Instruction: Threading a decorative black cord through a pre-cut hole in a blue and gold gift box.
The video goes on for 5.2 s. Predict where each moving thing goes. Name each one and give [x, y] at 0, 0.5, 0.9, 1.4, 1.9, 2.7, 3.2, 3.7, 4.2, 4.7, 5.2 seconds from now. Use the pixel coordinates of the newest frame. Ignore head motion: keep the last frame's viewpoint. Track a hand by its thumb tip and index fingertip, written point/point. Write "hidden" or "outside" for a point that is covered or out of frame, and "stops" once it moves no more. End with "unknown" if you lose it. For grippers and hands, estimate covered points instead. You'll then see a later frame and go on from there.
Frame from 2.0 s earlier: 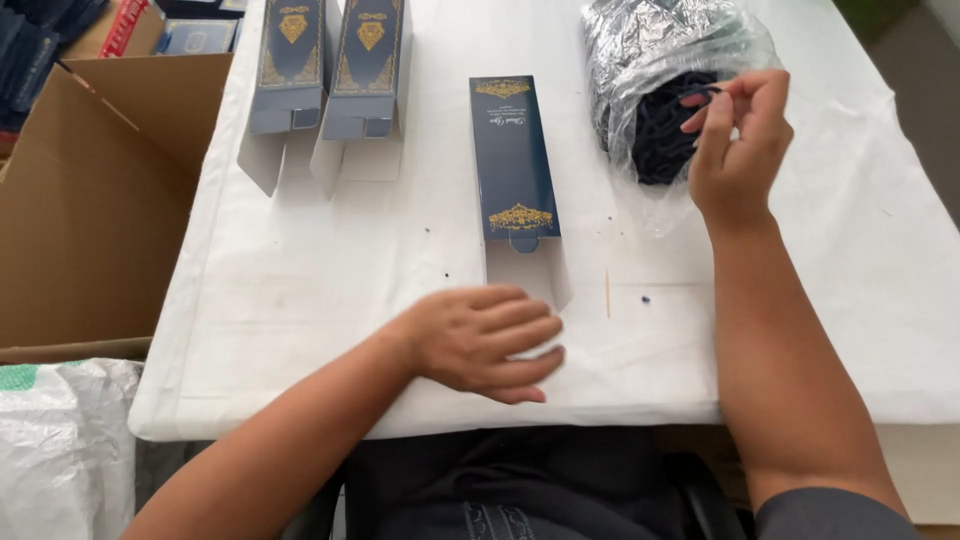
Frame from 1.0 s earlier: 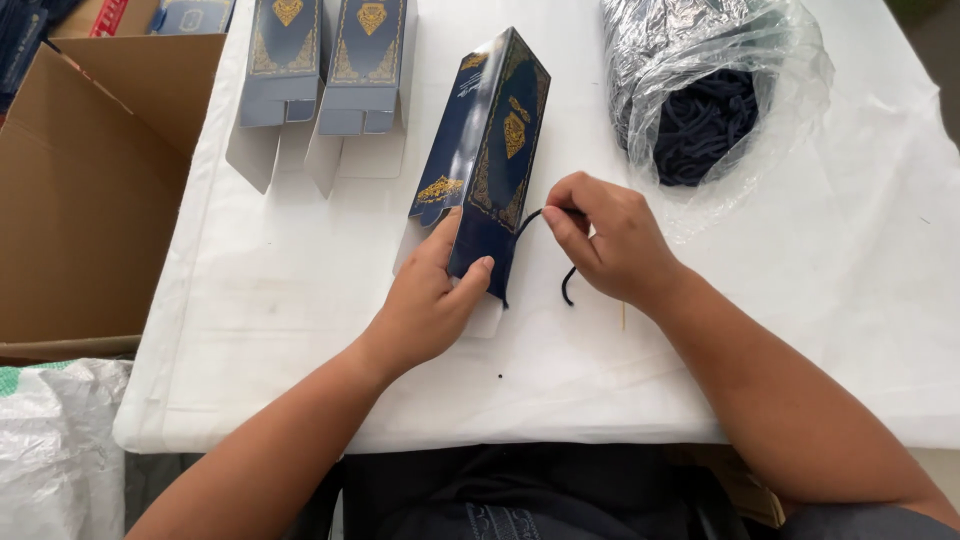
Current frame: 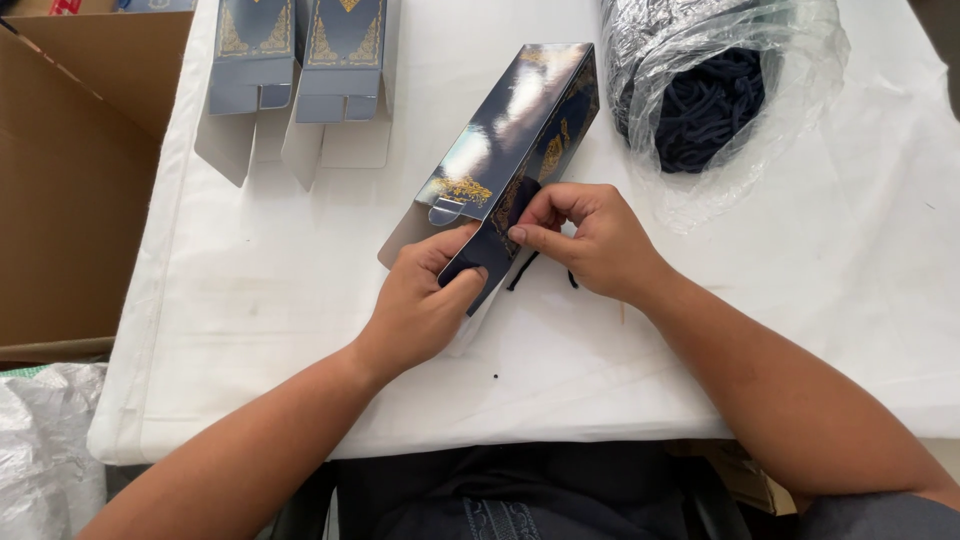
blue and gold gift box: [507, 162] [510, 159] [514, 161] [518, 160] [526, 163] [526, 156] [524, 158] [521, 158] [520, 161] [516, 158] [513, 155]
black cord: [534, 255] [533, 257] [534, 260] [564, 232] [550, 259] [553, 230] [550, 241] [549, 244] [548, 245] [547, 238] [525, 224]
left hand: [480, 267]/[504, 274] [483, 262]/[502, 260] [480, 262]/[497, 253] [473, 235]/[486, 233] [489, 248]/[485, 236] [457, 221]/[471, 234] [488, 243]/[489, 236] [489, 241]/[491, 233] [496, 241]/[500, 238] [495, 238]/[497, 236] [491, 236]/[492, 232]
right hand: [516, 232]/[521, 235] [515, 228]/[521, 232] [512, 234]/[518, 238] [526, 290]/[518, 280] [521, 265]/[525, 265] [530, 222]/[526, 223] [521, 236]/[522, 241] [514, 232]/[524, 246] [514, 237]/[522, 243] stops

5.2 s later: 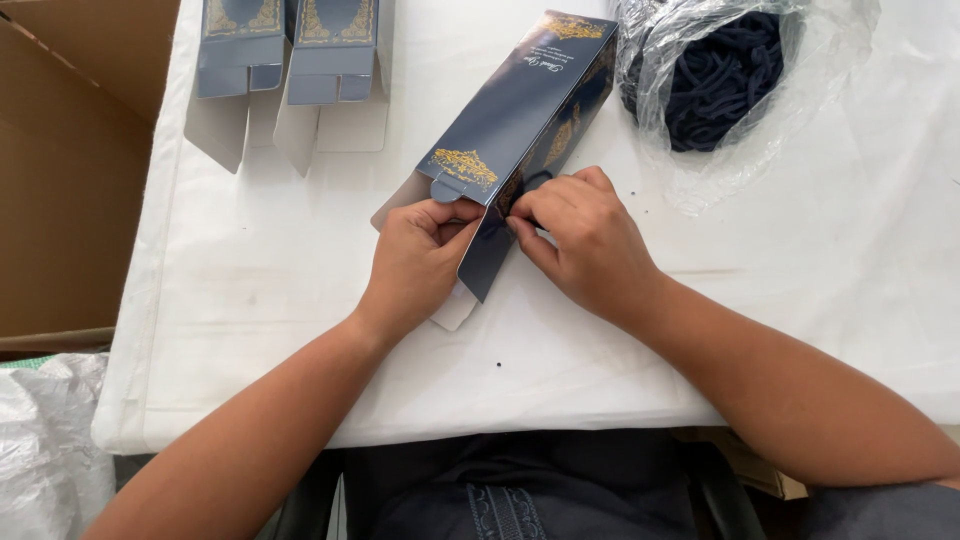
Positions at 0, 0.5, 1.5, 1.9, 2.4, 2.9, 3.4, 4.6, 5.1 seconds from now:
black cord: [528, 207] [514, 204] [529, 214] [529, 222] [523, 222] [530, 235] [534, 236] [534, 240] [545, 234]
left hand: [493, 219]/[494, 216] [489, 214]/[493, 210] [487, 215]/[494, 207] [496, 221]/[503, 216] [486, 230]/[488, 224] [480, 233]/[480, 235] [488, 234]/[495, 230] [480, 241]/[477, 243] [482, 224]/[486, 222]

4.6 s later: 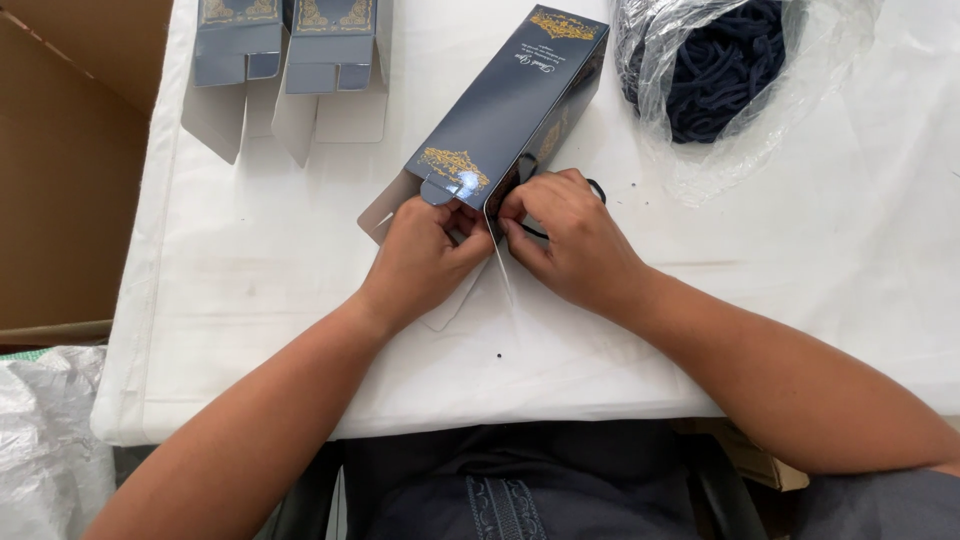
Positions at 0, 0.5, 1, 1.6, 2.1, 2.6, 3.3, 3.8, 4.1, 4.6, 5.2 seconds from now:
left hand: [480, 233]/[477, 235] [482, 215]/[486, 213] [485, 223]/[475, 232] [483, 237]/[473, 245] [499, 222]/[489, 234] [491, 228]/[488, 233] [490, 219]/[480, 232] [489, 226]/[474, 245] [489, 229]/[476, 246] [482, 230]/[489, 225] [491, 235]/[477, 240]

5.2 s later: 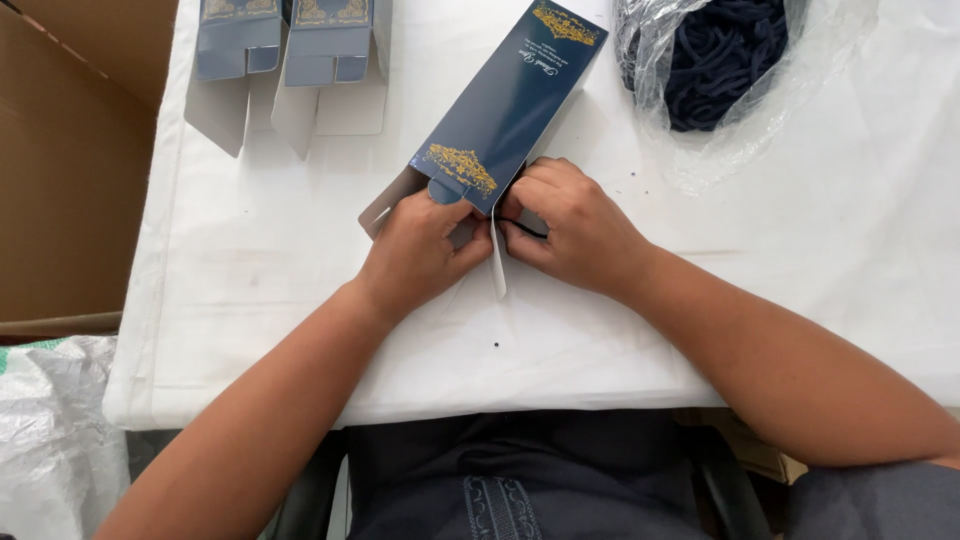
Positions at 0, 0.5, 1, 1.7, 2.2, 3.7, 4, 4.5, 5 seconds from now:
blue and gold gift box: [504, 120] [506, 121] [496, 116] [507, 118] [524, 131] [529, 74] stops
black cord: [522, 226] [524, 227] [517, 224] [492, 222] [460, 301] [526, 172] [512, 174] [501, 163] [483, 141]
left hand: [488, 226]/[474, 231] [485, 223]/[472, 230] [483, 228]/[480, 218] [460, 248]/[456, 250] [396, 385]/[380, 405] [510, 172]/[506, 131] [505, 187]/[507, 128] [504, 171]/[496, 128] [472, 143]/[462, 91]
right hand: [498, 219]/[512, 221] [496, 221]/[510, 222] [494, 224]/[505, 217] [500, 231]/[470, 171] [514, 219]/[499, 188] [524, 176]/[540, 186] [513, 180]/[523, 185] [514, 164]/[527, 175] [494, 144]/[498, 151]

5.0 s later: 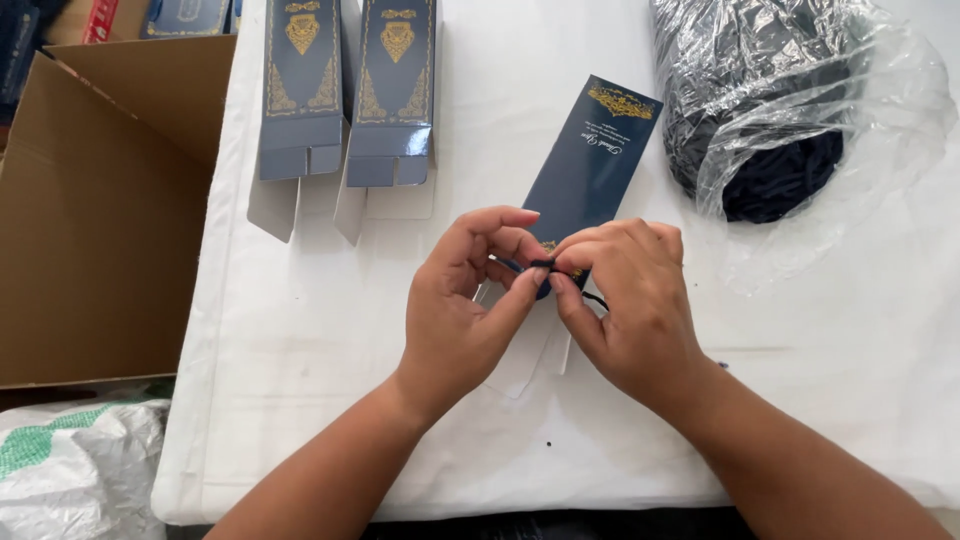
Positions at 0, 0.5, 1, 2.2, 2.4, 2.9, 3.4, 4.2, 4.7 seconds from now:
black cord: [550, 268] [572, 280] [574, 277] [565, 284] [566, 287] [575, 286] [581, 284] stops
left hand: [539, 271]/[534, 225] [561, 276]/[549, 244] [566, 282]/[551, 243] [554, 277]/[558, 280] [555, 276]/[559, 275] [575, 302]/[564, 297] [568, 291]/[565, 285] [570, 290]/[565, 293] [589, 300]/[574, 250]
right hand: [561, 269]/[562, 274] [576, 283]/[594, 272] [575, 271]/[587, 267] [569, 288]/[572, 273] [577, 282]/[574, 272] [587, 282]/[590, 278] [569, 290]/[571, 270] [591, 280]/[610, 274] [581, 287]/[611, 272]

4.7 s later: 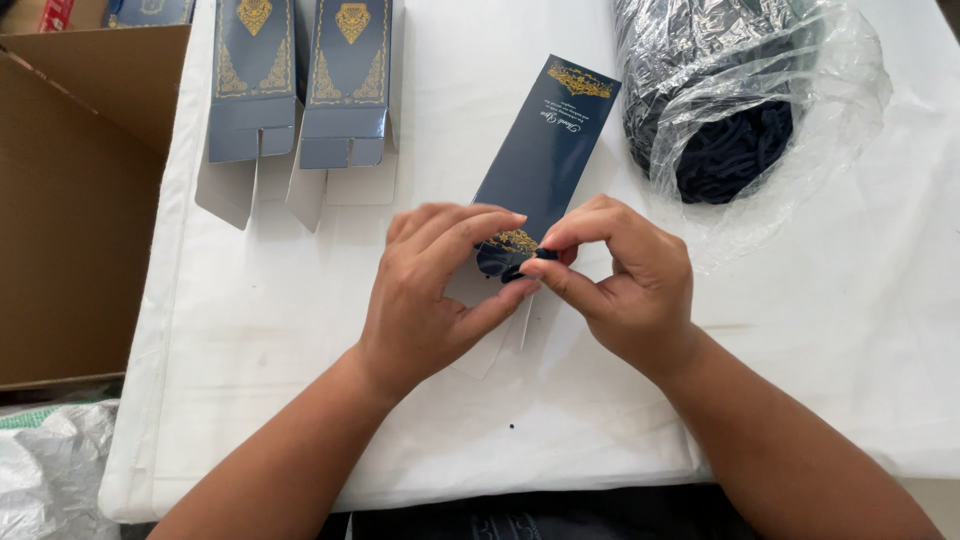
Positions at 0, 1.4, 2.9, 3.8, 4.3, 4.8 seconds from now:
black cord: [528, 261] [526, 258] [541, 283] [524, 274] [503, 314] [513, 289]
left hand: [535, 277]/[518, 227] [506, 255]/[509, 258] [516, 271]/[497, 290] [511, 279]/[496, 295] [507, 269]/[495, 282] [463, 353]/[464, 380]
right hand: [526, 264]/[554, 248] [541, 252]/[549, 252] [525, 276]/[541, 278] [544, 262]/[530, 255] [533, 271]/[532, 273] [527, 269]/[536, 281]

